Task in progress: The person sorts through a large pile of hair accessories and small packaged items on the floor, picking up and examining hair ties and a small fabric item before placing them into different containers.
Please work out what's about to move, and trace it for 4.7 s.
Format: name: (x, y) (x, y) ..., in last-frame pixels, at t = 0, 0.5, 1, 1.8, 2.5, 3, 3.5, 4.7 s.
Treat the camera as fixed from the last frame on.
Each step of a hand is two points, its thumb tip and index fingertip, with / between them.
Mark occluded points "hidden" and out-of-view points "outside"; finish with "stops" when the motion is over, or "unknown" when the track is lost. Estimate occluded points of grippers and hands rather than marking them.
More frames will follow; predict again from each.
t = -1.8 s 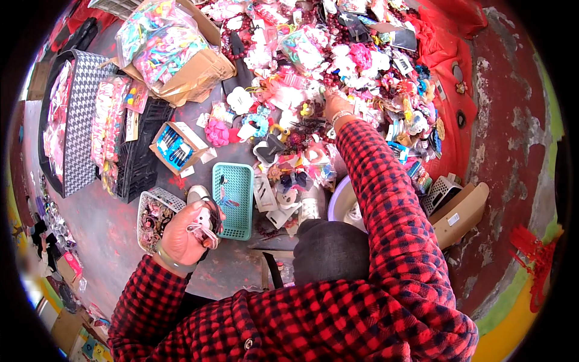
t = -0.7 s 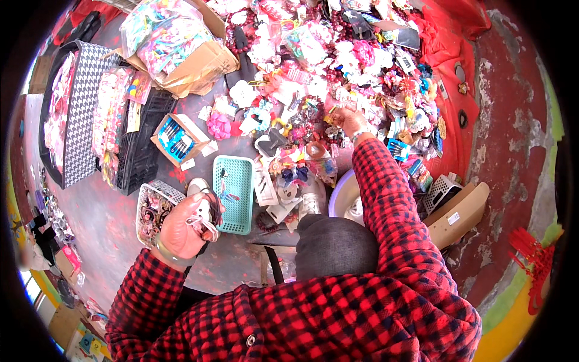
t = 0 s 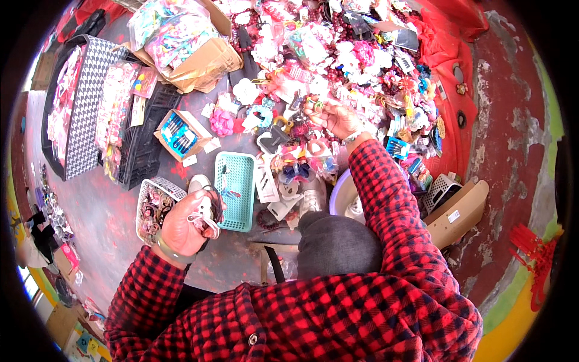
bunch of dark hair ties with pink and white ornaments: (207, 213) (207, 213) (205, 216) (206, 216) (208, 204) (210, 198) (208, 204) (208, 213)
small yellow-green hair ornament: (318, 106) (313, 103) (311, 107) (293, 122) hidden hidden hidden hidden
left hand: (199, 191)/(213, 198) (199, 192)/(213, 197) (198, 194)/(211, 198) (199, 191)/(215, 199) (199, 180)/(213, 188) (201, 176)/(215, 185) (200, 180)/(215, 188) (202, 189)/(213, 194)
right hand: (327, 104)/(316, 99) (324, 103)/(318, 105) (313, 111)/(309, 110) (299, 125)/(299, 123) (352, 108)/(359, 111) (334, 125)/(338, 123) (349, 121)/(351, 117) (328, 105)/(331, 94)

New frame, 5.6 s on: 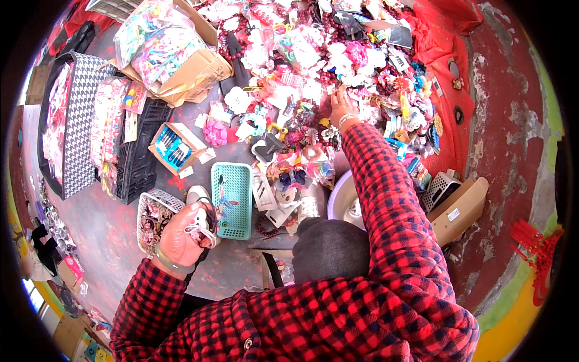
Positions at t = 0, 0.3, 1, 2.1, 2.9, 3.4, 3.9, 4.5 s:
small hair clip on a white tag: hidden hidden hidden (306, 108) (300, 111) (314, 101) (276, 136) hidden
right hand: (331, 115)/(331, 96) (332, 126)/(332, 119) (333, 114)/(338, 111) (313, 114)/(307, 98) (316, 100)/(304, 96) (321, 89)/(318, 94) (283, 123)/(280, 129) (288, 133)/(287, 137)

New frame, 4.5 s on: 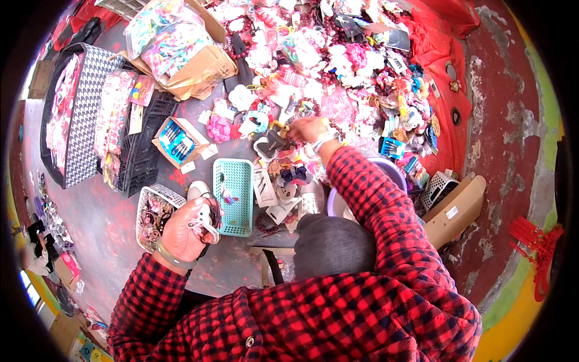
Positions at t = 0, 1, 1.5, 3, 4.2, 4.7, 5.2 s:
grey and black fabric hair band: (269, 145) (264, 143) (268, 98) hidden hidden hidden hidden
coral pink fabric hair bow: hidden hidden (278, 86) (276, 140) stops
white flower-shaped card with black hair clip: hidden hidden hidden hidden (331, 123) (314, 99) (316, 96)
right hand: (292, 131)/(290, 134) (270, 146)/(268, 142) (285, 114)/(284, 108) (317, 116)/(322, 116) (327, 119)/(327, 119) (325, 106)/(320, 103) (332, 94)/(328, 95)

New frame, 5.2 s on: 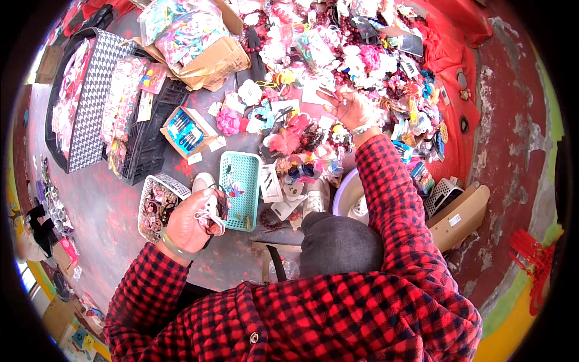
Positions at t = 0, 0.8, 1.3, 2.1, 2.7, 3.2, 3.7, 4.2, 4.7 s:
bunch of dark hair ties with pink and white ornaments: (213, 211) (211, 186) (221, 210) (217, 207) (219, 207) (218, 212) (215, 212) (220, 224) (216, 217)
white flower-shaped card with black hair clip: (329, 94) (195, 202) (204, 213) (202, 211) (204, 212) (204, 215) (206, 217) (215, 226) (208, 219)
small clear packet with white card: hidden hidden (331, 124) (325, 121) (326, 115) (285, 113) (246, 178) (243, 214) (239, 197)
left hand: (206, 190)/(219, 195) (192, 178)/(215, 182) (193, 185)/(219, 193) (196, 186)/(217, 190) (199, 187)/(218, 191) (203, 193)/(220, 197) (208, 190)/(223, 197) (223, 203)/(235, 201) (213, 196)/(225, 193)
right hand: (346, 94)/(342, 95) (233, 220)/(224, 216) (332, 113)/(332, 106) (329, 122)/(334, 118) (326, 119)/(328, 118) (291, 116)/(286, 128) (255, 175)/(260, 185) (254, 206)/(249, 209) (248, 186)/(244, 181)

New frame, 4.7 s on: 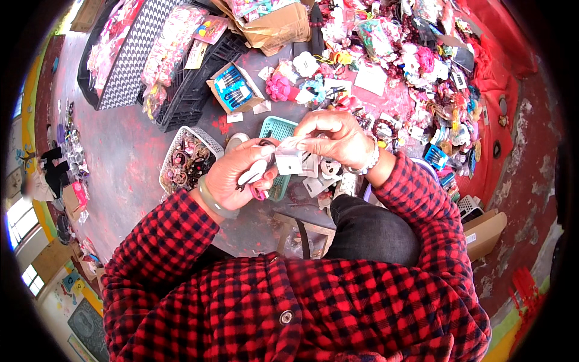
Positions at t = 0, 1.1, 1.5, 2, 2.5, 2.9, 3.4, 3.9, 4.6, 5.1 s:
bunch of dark hair ties with pink and white ornaments: (262, 172) (275, 183) (254, 270) (196, 286) (217, 242) (214, 243) (231, 242) (218, 245) (218, 241) (208, 245)
white flower-shaped card with black hair clip: (252, 173) (252, 188) (243, 269) (193, 286) hidden hidden hidden hidden hidden hidden
small clear packet with white card: (289, 157) (339, 126) (292, 290) (224, 293) (243, 223) (244, 227) (266, 215) (249, 229) (241, 225) (230, 232)
left hand: (265, 149)/(277, 149) (259, 163)/(287, 154) (234, 255)/(269, 240) (190, 282)/(205, 265) (220, 215)/(227, 210) (213, 213)/(217, 203) (235, 211)/(236, 209) (221, 214)/(227, 207) (222, 213)/(230, 206) (205, 213)/(214, 201)
right hand: (302, 147)/(299, 142) (348, 131)/(348, 122) (324, 306)/(319, 299) (247, 279)/(237, 272) (261, 222)/(263, 214) (264, 217)/(259, 212) (255, 218)/(273, 191) (256, 218)/(248, 208) (259, 214)/(237, 167) (243, 224)/(242, 209)

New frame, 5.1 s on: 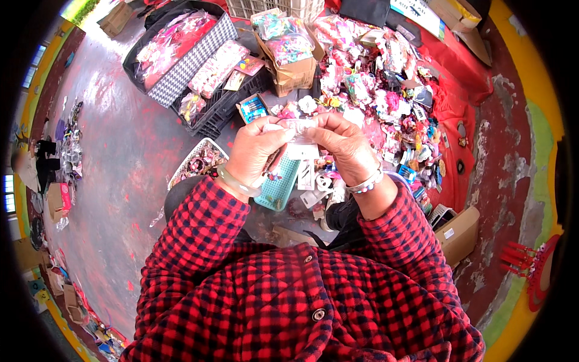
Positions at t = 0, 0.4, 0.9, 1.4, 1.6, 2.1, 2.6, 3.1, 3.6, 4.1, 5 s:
bunch of dark hair ties with pink and white ornaments: (275, 161) (276, 164) (270, 165) (271, 163) (269, 164) (269, 164) (267, 158) (276, 164) (268, 158) (263, 135) (257, 134)
white flower-shaped card with black hair clip: hidden hidden hidden hidden hidden hidden hidden hidden (265, 148) (251, 138) (237, 132)
small clear packet with white card: (301, 140) (305, 146) (303, 148) (305, 144) (303, 147) (302, 146) (297, 142) (303, 137) (298, 143) (300, 138) (317, 147)
left hand: (289, 129)/(291, 128) (292, 136)/(294, 135) (284, 137)/(288, 134) (286, 135)/(288, 133) (284, 135)/(288, 135) (282, 133)/(285, 132) (278, 130)/(282, 129) (287, 133)/(288, 135) (273, 121)/(282, 128) (247, 109)/(268, 120) (230, 101)/(259, 109)
right hand: (314, 129)/(311, 126) (314, 138)/(312, 135) (317, 129)/(308, 130) (313, 131)/(308, 132) (313, 132)/(306, 135) (305, 140)/(301, 137) (308, 136)/(302, 133) (299, 144)/(307, 122) (311, 131)/(307, 129) (316, 127)/(315, 126) (322, 139)/(323, 144)

